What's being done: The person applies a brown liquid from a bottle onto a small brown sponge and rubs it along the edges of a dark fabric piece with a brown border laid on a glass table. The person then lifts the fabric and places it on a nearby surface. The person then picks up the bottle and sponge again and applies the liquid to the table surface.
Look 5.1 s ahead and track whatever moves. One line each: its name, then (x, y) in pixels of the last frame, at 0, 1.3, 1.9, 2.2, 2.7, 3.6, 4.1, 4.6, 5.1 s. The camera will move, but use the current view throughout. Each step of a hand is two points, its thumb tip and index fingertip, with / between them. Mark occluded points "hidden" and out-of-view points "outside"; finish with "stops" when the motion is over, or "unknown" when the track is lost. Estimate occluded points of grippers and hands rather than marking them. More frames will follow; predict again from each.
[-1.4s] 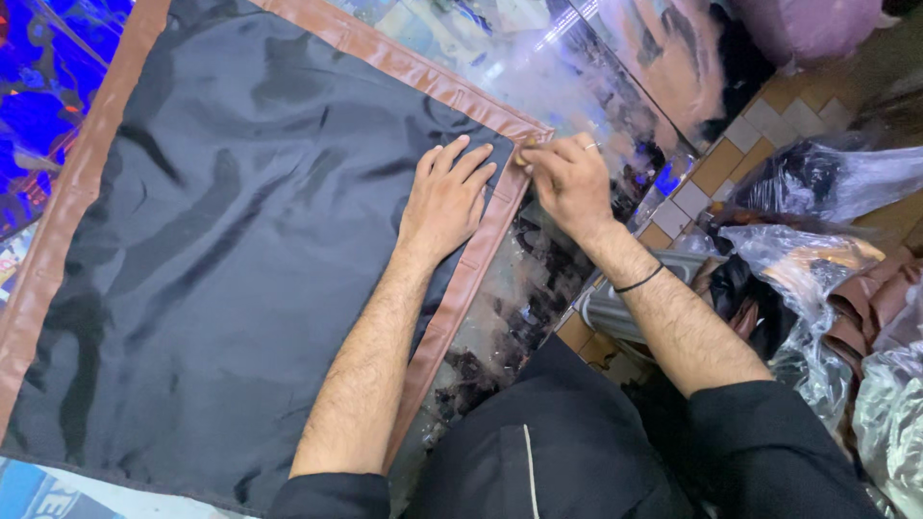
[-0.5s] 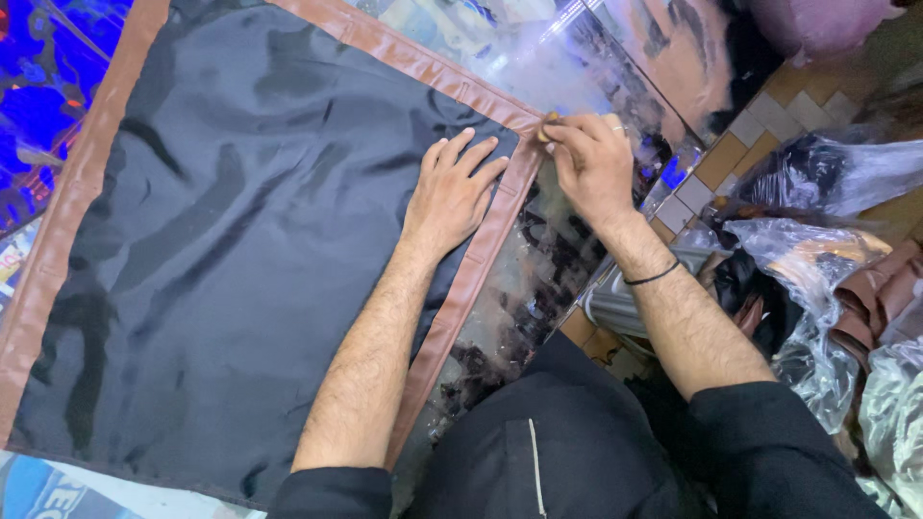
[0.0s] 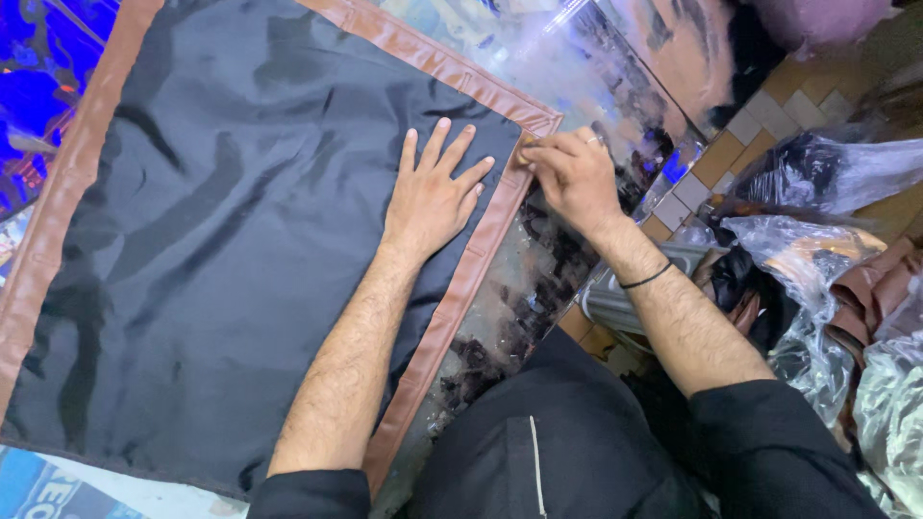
small brown sponge: (525, 148) (530, 128) (502, 216) (503, 210) (481, 246) (514, 187) (479, 261) (506, 223) (495, 251)
left hand: (478, 191)/(490, 160) (472, 214)/(484, 186) (466, 253)/(472, 220) (463, 255)/(472, 222) (461, 252)/(468, 220) (462, 254)/(471, 220) (462, 255)/(473, 222) (464, 254)/(475, 221) (472, 244)/(477, 214)
right hand: (539, 163)/(529, 152) (543, 143)/(534, 130) (510, 231)/(501, 221) (512, 225)/(503, 215) (490, 258)/(477, 251) (522, 199)/(516, 192) (496, 277)/(482, 269) (520, 234)/(507, 228) (519, 260)/(494, 258)

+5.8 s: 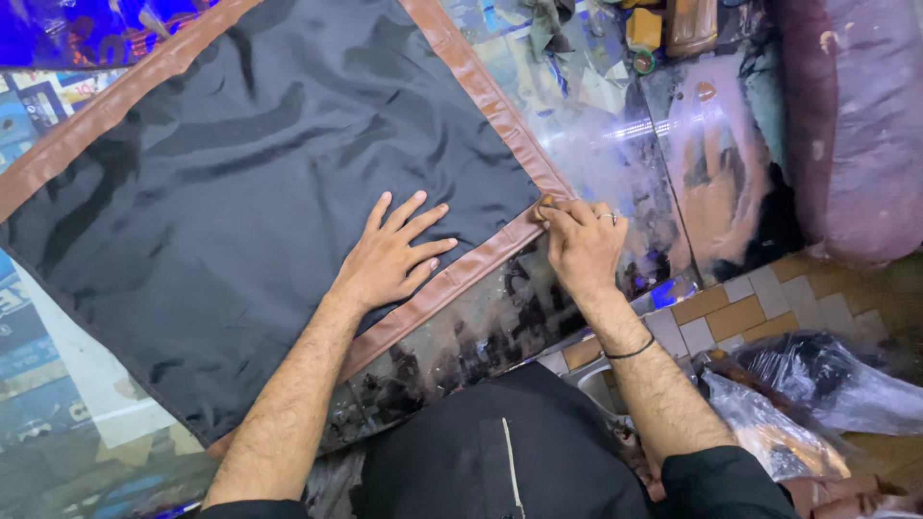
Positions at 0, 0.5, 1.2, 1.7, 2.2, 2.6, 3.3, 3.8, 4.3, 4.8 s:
small brown sponge: (545, 206) (694, 173) (719, 136) (652, 188) (459, 280) (415, 296) (406, 299) (418, 284) (370, 326) (430, 281)
left hand: (435, 265)/(452, 246) (337, 343)/(336, 322) (256, 424)/(229, 415) (261, 405)/(241, 393) (398, 322)/(400, 286) (378, 308)/(390, 276) (370, 307)/(385, 276) stops
right hand: (552, 223)/(543, 216) (707, 180)/(707, 166) (738, 146)/(732, 134) (652, 199)/(665, 176) (467, 293)/(473, 274) (412, 309)/(404, 300) (413, 310)/(402, 299) (420, 298)/(412, 289) (376, 339)/(363, 328) (433, 290)/(429, 281)

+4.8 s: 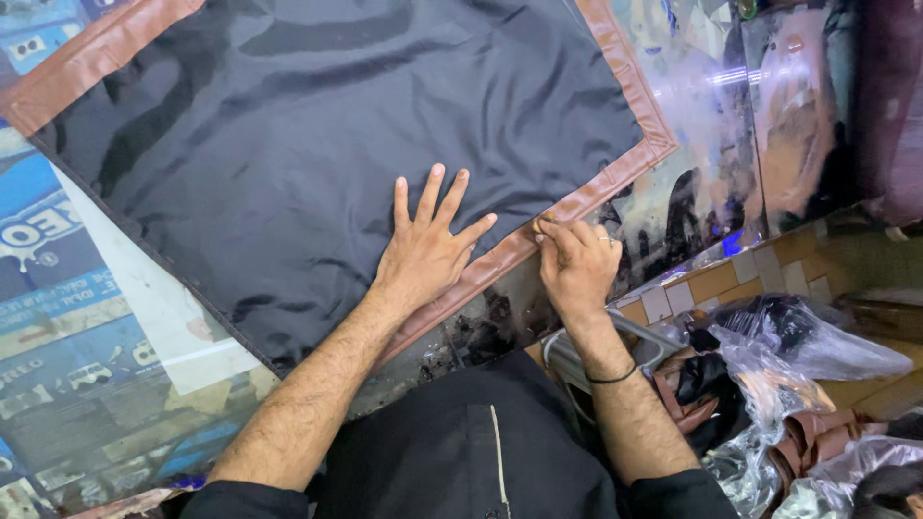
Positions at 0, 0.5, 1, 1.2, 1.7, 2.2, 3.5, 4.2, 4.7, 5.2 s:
small brown sponge: (542, 226) (552, 219) (540, 234) (522, 248) (457, 288) (438, 301) (442, 307) (427, 311) (487, 271) (482, 280)
left hand: (476, 248)/(493, 217) (471, 272)/(488, 245) (458, 263)/(475, 235) (454, 265)/(473, 236) (447, 266)/(467, 239) stops
right hand: (544, 235)/(543, 226) (553, 234)/(553, 222) (541, 247)/(540, 238) (520, 262)/(521, 252) (462, 302)/(455, 289) (444, 311)/(435, 301) (446, 323)/(440, 310) (438, 334)/(424, 317) (496, 285)/(487, 271) (486, 305)/(479, 284)

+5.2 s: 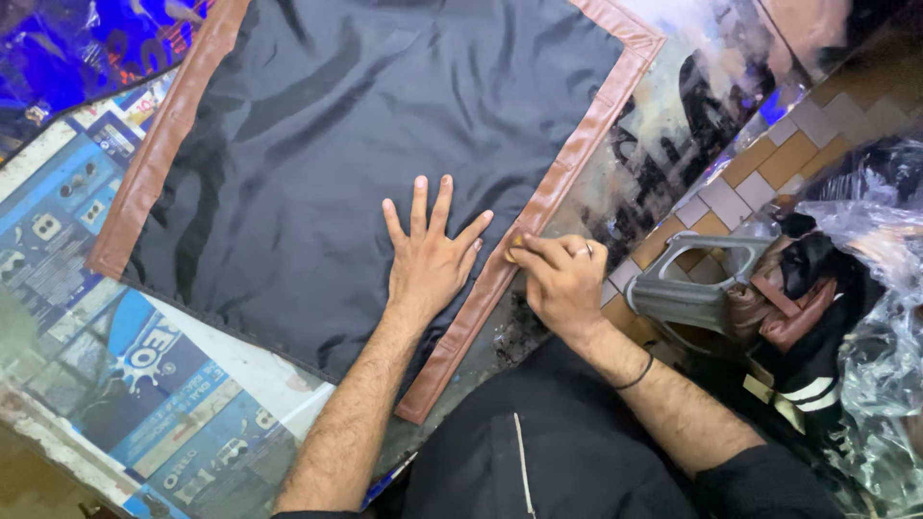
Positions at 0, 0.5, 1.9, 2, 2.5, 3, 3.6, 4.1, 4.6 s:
small brown sponge: (515, 248) (572, 154) (610, 113) (644, 58) outside outside outside (811, 13) (513, 328)
left hand: (477, 247)/(486, 214) (477, 244)/(485, 212) (483, 257)/(496, 219) (484, 257)/(497, 218) (483, 277)/(483, 245) unknown
right hand: (531, 269)/(513, 253) (583, 169)/(574, 161) (633, 122)/(615, 117) (656, 72)/(644, 66) outside outside outside (801, 31)/(809, 5) (534, 339)/(527, 322)

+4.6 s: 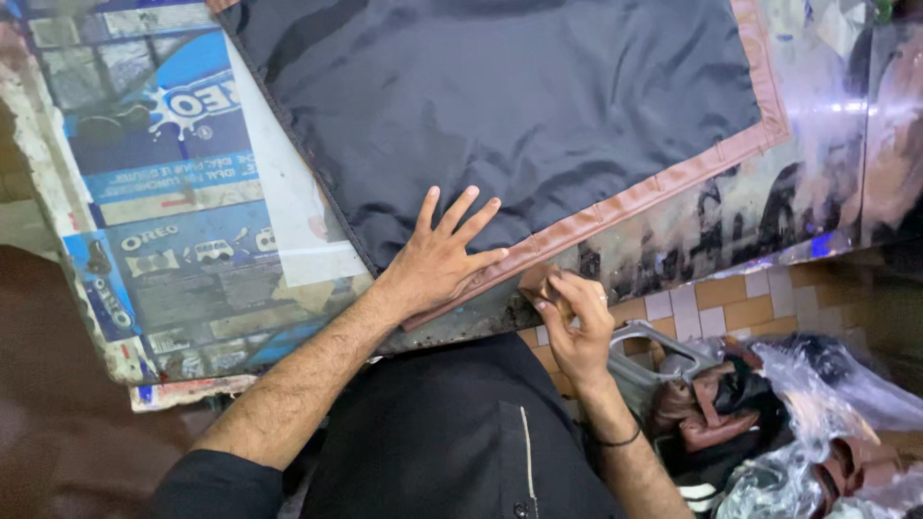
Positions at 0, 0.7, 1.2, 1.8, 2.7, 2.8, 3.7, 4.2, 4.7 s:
small brown sponge: (538, 280) (480, 290) (515, 268) (470, 289) (472, 297) (464, 299) (508, 270) (455, 295) (475, 286)
left hand: (486, 271)/(504, 253) (470, 270)/(498, 249) (469, 268)/(498, 246) (470, 269)/(497, 245) (469, 267)/(496, 244) (469, 268)/(496, 244) (451, 277)/(470, 263) (442, 280)/(460, 257) (442, 279)/(459, 256)
right hand: (547, 302)/(558, 280) (490, 302)/(489, 286) (513, 276)/(517, 267) (482, 302)/(481, 287) (476, 312)/(470, 297) (472, 316)/(462, 300) (514, 283)/(516, 271) (453, 309)/(447, 295) (475, 298)/(473, 285)

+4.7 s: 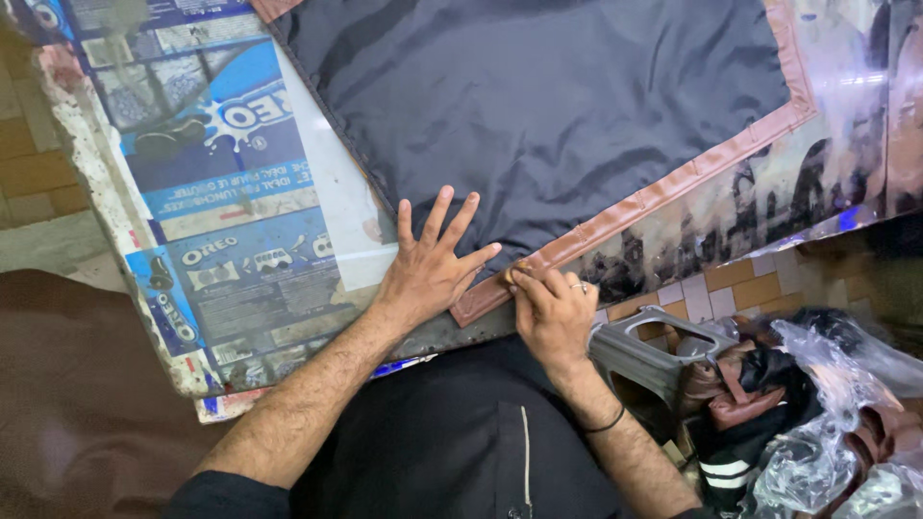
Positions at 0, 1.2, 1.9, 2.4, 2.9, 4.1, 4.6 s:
small brown sponge: (518, 272) (466, 316) (475, 310) (494, 298) (477, 298) (531, 270) (626, 229)
left hand: (479, 270)/(496, 245) (481, 268)/(489, 244) (483, 266)/(490, 241) (480, 255)/(493, 231) (473, 247)/(492, 222) (432, 231)/(438, 203) (424, 219)/(425, 190)
right hand: (517, 285)/(516, 272) (466, 332)/(461, 318) (482, 322)/(476, 309) (496, 320)/(488, 308) (487, 328)/(480, 315) (532, 283)/(534, 272) (617, 244)/(623, 234)

